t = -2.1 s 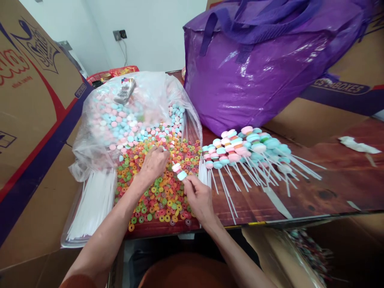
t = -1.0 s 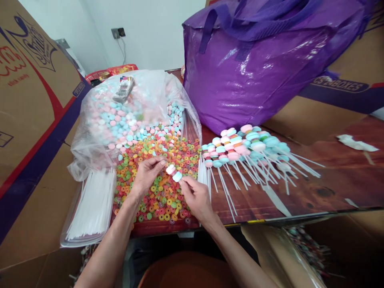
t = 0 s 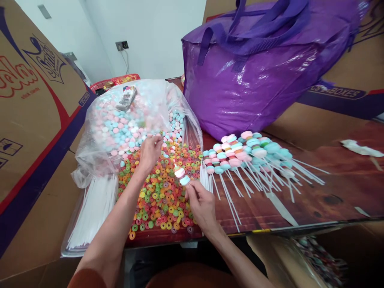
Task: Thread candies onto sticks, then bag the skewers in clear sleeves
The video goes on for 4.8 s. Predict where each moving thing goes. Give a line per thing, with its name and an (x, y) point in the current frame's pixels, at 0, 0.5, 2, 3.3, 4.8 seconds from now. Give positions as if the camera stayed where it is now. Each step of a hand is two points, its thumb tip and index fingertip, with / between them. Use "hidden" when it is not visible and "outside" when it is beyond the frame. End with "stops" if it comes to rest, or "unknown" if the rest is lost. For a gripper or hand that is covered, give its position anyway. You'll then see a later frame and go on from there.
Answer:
candy skewer with white stick: (182, 177) (181, 179) (180, 179) (178, 179) (174, 181)
yellow-orange ring candy: (178, 169) (174, 171) (174, 171) (172, 171) (168, 174)
left hand: (162, 143)/(165, 143) (159, 144)/(162, 140) (162, 147)/(166, 146) (158, 163)/(162, 161) (165, 170)/(164, 163)

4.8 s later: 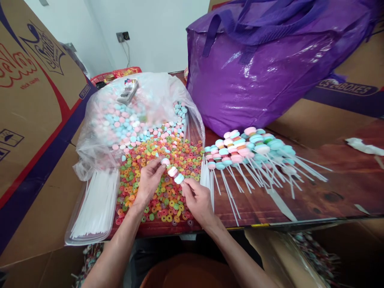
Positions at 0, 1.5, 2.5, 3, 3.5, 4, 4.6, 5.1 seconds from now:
candy skewer with white stick: (176, 175) (180, 177) (222, 162) (263, 146) hidden hidden hidden hidden
pale marshmallow candy: (165, 162) (176, 168) (217, 156) hidden hidden hidden hidden hidden
yellow-orange ring candy: (170, 168) (177, 170) hidden hidden hidden hidden hidden hidden
left hand: (167, 164)/(166, 158) (172, 169)/(176, 165) (173, 169)/(173, 160) (159, 165)/(158, 160) (157, 163)/(158, 160) (161, 136)/(162, 141) (164, 135)/(167, 135) (167, 134)/(173, 132)
right hand: (183, 183)/(181, 189) (184, 184)/(182, 192) (233, 173)/(225, 176) (268, 154)/(259, 149) (204, 190)/(203, 190) (211, 191)/(207, 184) (199, 190)/(193, 188) (198, 191)/(191, 189)

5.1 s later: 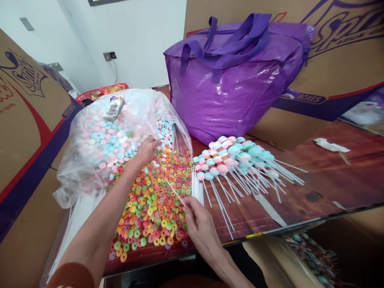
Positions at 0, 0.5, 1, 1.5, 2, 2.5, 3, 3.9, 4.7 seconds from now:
white skewer stick: (176, 194) (177, 194) (170, 188) (168, 191) (166, 200) (178, 193) (179, 193) (175, 195) (169, 199)
pink marshmallow candy: hidden hidden (158, 170) (158, 176) (160, 187) (177, 191) (178, 190) (173, 192) (168, 197)
left hand: (155, 148)/(162, 145) (154, 148)/(157, 140) (160, 172)/(159, 165) (159, 179)/(160, 172) (159, 190)/(161, 182) (165, 184)/(172, 181) (164, 178)/(168, 180) (162, 180)/(163, 173) (162, 185)/(164, 185)
right hand: (189, 208)/(181, 205) (186, 204)/(181, 206) (177, 199)/(174, 202) (175, 200)/(168, 195) (169, 204)/(160, 198) (181, 198)/(175, 199) (184, 199)/(178, 201) (180, 202)/(175, 203) (178, 206)/(170, 207)

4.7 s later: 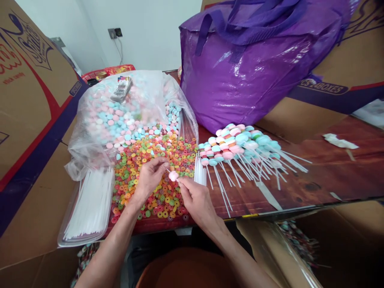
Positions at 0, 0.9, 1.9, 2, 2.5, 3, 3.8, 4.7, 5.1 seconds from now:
white skewer stick: (175, 178) (191, 175) (176, 179) (175, 180) (175, 179) (175, 178) (179, 175) stops
pink marshmallow candy: (173, 176) (191, 174) (175, 177) (174, 178) (173, 178) (176, 178) (178, 174) stops
blue and white marshmallow candy: hidden hidden hidden hidden hidden hidden hidden (149, 130) (163, 155)
red-orange ring candy: hidden hidden (163, 164) (162, 165) (166, 170) (172, 175) (175, 170) stops
left hand: (168, 164)/(170, 165) (176, 162)/(179, 165) (166, 166)/(161, 164) (164, 165)/(159, 164) (166, 168)/(163, 167) (175, 173)/(174, 167) (156, 131)/(155, 132) (150, 133)/(152, 130) (167, 157)/(165, 153)
right hand: (183, 184)/(175, 185) (198, 181)/(193, 186) (184, 185)/(178, 190) (183, 185)/(177, 190) (182, 185)/(175, 189) (180, 182)/(176, 190) (182, 180)/(179, 186) stops

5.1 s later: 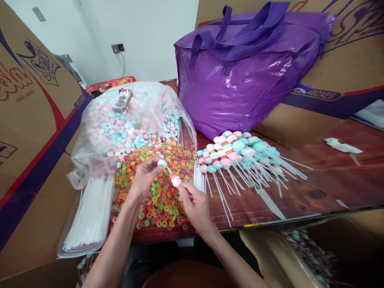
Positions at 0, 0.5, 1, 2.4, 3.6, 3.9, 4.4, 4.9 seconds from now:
blue and white marshmallow candy: (162, 163) (163, 169) (166, 174) (173, 176) (170, 177) (170, 177) (166, 176) (167, 177)
left hand: (166, 166)/(164, 161) (165, 172)/(165, 165) (166, 177)/(168, 171) (156, 168)/(161, 163) (157, 170)/(161, 170) (158, 169)/(162, 171) stops

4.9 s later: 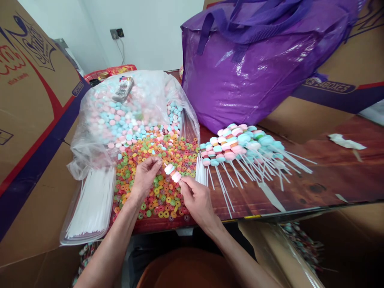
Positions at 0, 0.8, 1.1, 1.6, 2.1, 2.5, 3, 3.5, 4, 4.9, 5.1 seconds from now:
left hand: (164, 162)/(162, 163) (158, 163)/(162, 162) (161, 166)/(167, 163) (160, 159)/(164, 160) (164, 160)/(162, 160) (164, 163)/(160, 159) (165, 158)/(164, 155) (137, 135)/(140, 131) (146, 130)/(145, 128) (144, 140)/(145, 134) (148, 141)/(147, 135)

